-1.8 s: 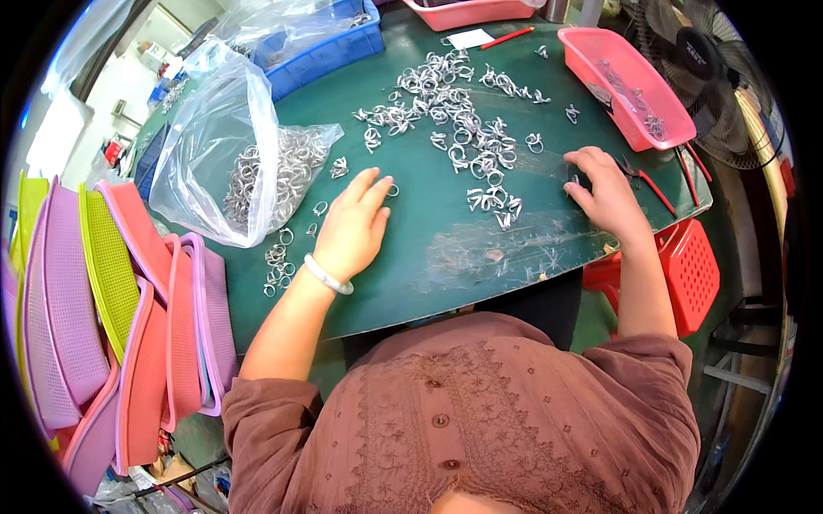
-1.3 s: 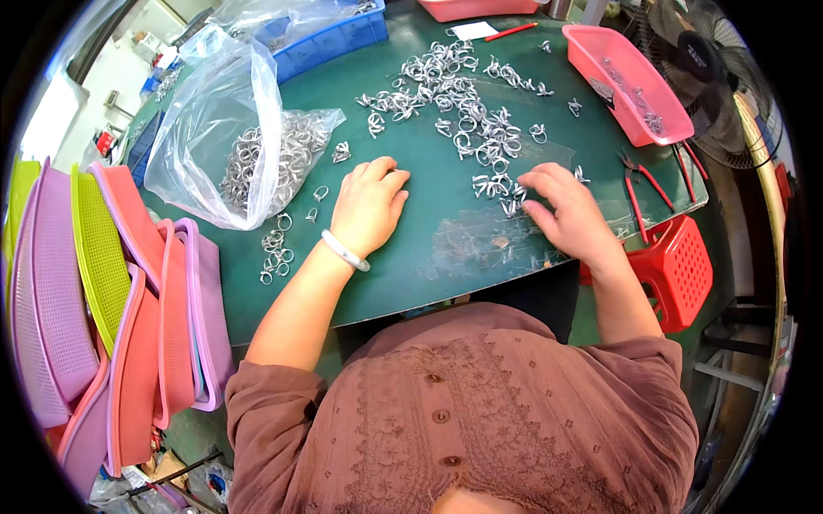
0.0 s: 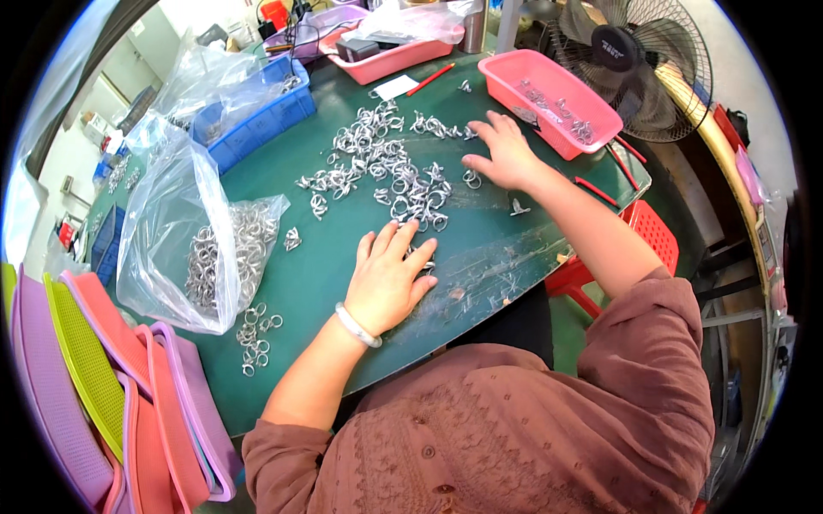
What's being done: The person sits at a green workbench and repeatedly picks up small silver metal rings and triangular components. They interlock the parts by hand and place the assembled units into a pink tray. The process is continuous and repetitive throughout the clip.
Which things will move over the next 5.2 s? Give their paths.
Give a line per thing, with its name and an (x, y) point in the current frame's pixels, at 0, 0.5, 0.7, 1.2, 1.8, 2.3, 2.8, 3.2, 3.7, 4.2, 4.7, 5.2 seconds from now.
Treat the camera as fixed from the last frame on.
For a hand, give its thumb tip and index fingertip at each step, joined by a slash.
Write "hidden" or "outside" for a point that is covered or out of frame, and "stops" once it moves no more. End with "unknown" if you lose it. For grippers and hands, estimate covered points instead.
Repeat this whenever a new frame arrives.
pile of silver metal rings: (387, 167) (386, 169) (385, 164) (381, 166) (377, 187) (374, 195) (383, 198) (398, 194) (402, 188) (407, 167) stops
left hand: (428, 277)/(430, 244) (396, 273)/(394, 241) (400, 274)/(396, 240) unknown
right hand: (467, 163)/(473, 122) (399, 168)/(396, 147) (439, 105)/(449, 81) (393, 141)/(385, 119) (371, 179)/(350, 152) (416, 214)/(383, 193) (417, 230)/(402, 215) (392, 197)/(387, 189) (404, 198)/(393, 188) (415, 257)/(390, 240) (425, 242)/(410, 231) (410, 247)/(403, 242)

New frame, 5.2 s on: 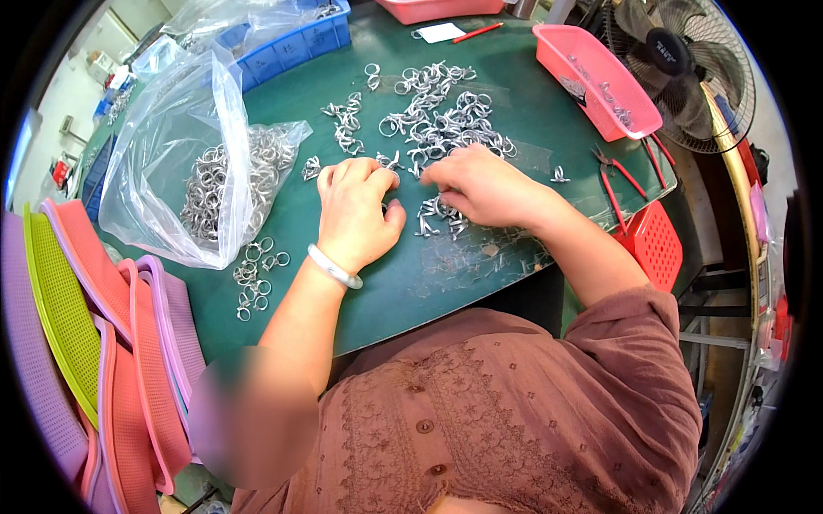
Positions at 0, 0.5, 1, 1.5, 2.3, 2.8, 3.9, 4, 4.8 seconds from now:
left hand: (389, 205)/(392, 188) (399, 193)/(394, 174) (398, 194)/(392, 195) (394, 189)/(389, 187) (390, 185)/(388, 180) (392, 184)/(387, 181) (402, 191)/(392, 173) (403, 190)/(391, 169) (397, 188)/(392, 178)
right hand: (446, 193)/(439, 186) (412, 167)/(405, 164) (416, 168)/(410, 164) (420, 166)/(414, 156) (418, 179)/(402, 150) (415, 174)/(402, 151) (420, 178)/(404, 139) stops

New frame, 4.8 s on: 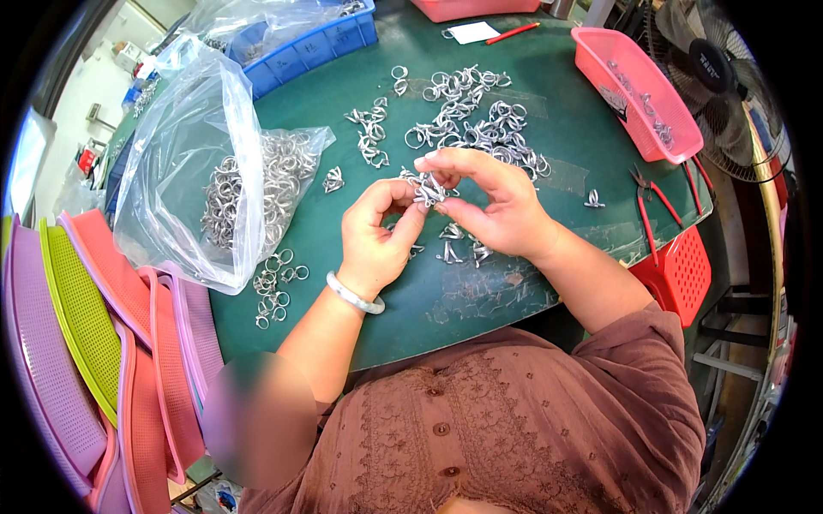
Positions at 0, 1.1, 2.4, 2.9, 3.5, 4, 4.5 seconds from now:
interlocked silver rings: (430, 190) (425, 194) (436, 194) (428, 194) (427, 195) (380, 195) (380, 209)
left hand: (421, 208)/(417, 196) (405, 192)/(419, 205) (423, 201)/(432, 206) (405, 191)/(416, 206) (410, 194)/(418, 202) (368, 181)/(382, 180) (379, 181)/(390, 172)
right hand: (444, 202)/(431, 161) (442, 183)/(431, 173) (448, 187)/(437, 180) (444, 179)/(423, 178) (440, 203)/(420, 156) (449, 182)/(434, 150) (441, 179)/(431, 171)

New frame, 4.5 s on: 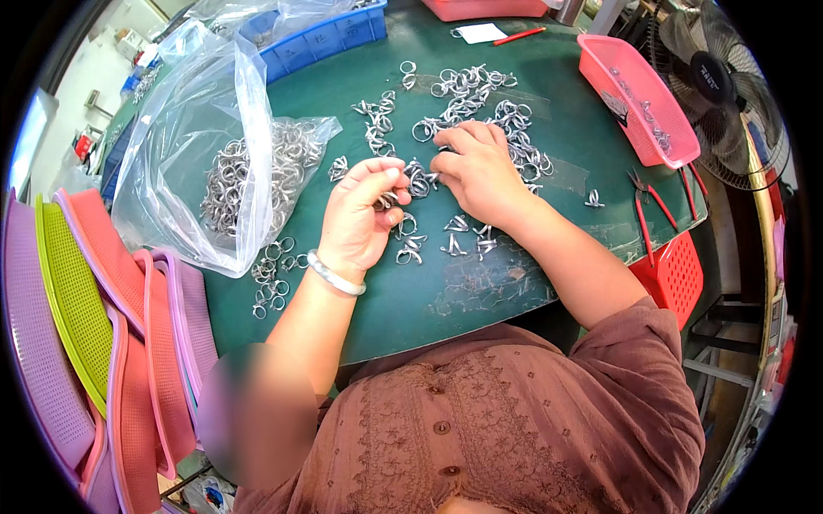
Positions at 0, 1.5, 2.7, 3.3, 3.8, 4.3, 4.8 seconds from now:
interlocked silver rings: hidden (430, 174) (416, 159) (417, 163) stops
left hand: (386, 172)/(398, 163) (414, 196)/(410, 177) (402, 175)/(402, 164) (409, 181)/(406, 178) (415, 187)/(412, 178) (419, 190)/(416, 182) (421, 186)/(420, 177)
right hand: (445, 173)/(437, 165) (443, 160)/(436, 152) (432, 169)/(428, 156) (428, 175)/(418, 135) (434, 178)/(419, 133) (431, 179)/(409, 157) (421, 189)/(403, 179)

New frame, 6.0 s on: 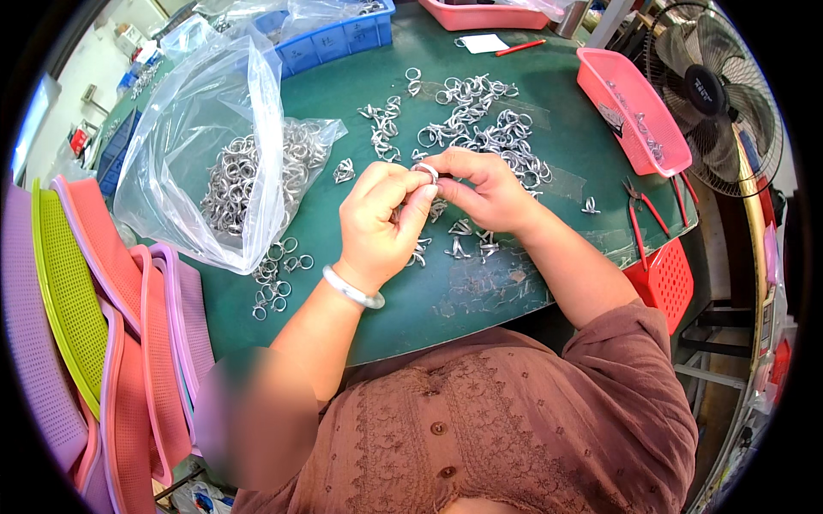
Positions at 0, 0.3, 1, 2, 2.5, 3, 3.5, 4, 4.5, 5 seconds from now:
interlocked silver rings: (424, 173) (425, 167) (422, 168) (378, 201) hidden hidden hidden hidden hidden hidden
left hand: (430, 191)/(431, 180) (423, 186)/(423, 179) (414, 179)/(420, 177) (387, 166)/(394, 157) (405, 188)/(406, 181) (404, 184)/(403, 183) (425, 210)/(412, 167) (423, 203)/(416, 182) (414, 193)/(411, 193) (412, 195)/(408, 196)
right hand: (432, 190)/(419, 172) (436, 184)/(426, 163) (437, 185)/(432, 171) (437, 206)/(421, 169) (436, 193)/(430, 178) (434, 192)/(430, 180) (438, 179)/(435, 172) (438, 180)/(433, 171) (440, 181)/(431, 174) (444, 177)/(438, 174)

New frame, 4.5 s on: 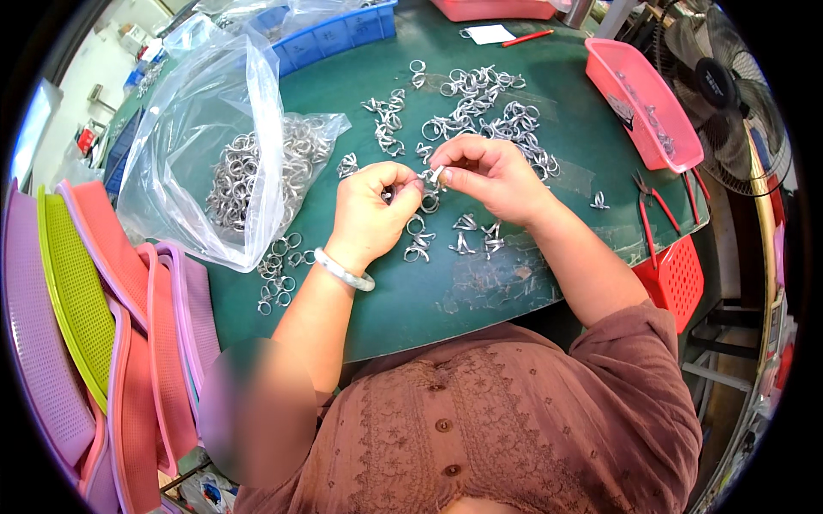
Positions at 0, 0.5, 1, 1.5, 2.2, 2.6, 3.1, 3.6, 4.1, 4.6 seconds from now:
interlocked silver rings: (431, 179) (432, 179) (431, 180) (428, 177) (436, 171) (443, 172) (445, 170) (435, 163) (432, 168) (417, 202)
left hand: (418, 188)/(415, 188) (416, 189)/(412, 191) (418, 189)/(414, 191) (416, 186)/(412, 191) (420, 178)/(415, 173) (438, 188)/(434, 185) (435, 186)/(429, 181) (415, 170)/(424, 185) (407, 166)/(424, 192) (399, 162)/(428, 178)
right hand: (444, 175)/(435, 168) (448, 171)/(443, 168) (443, 174)/(438, 175) (446, 171)/(440, 167) (444, 181)/(434, 160) (445, 182)/(440, 160) (445, 181)/(447, 157) (443, 185)/(435, 157) (449, 172)/(423, 162) (447, 170)/(427, 157)

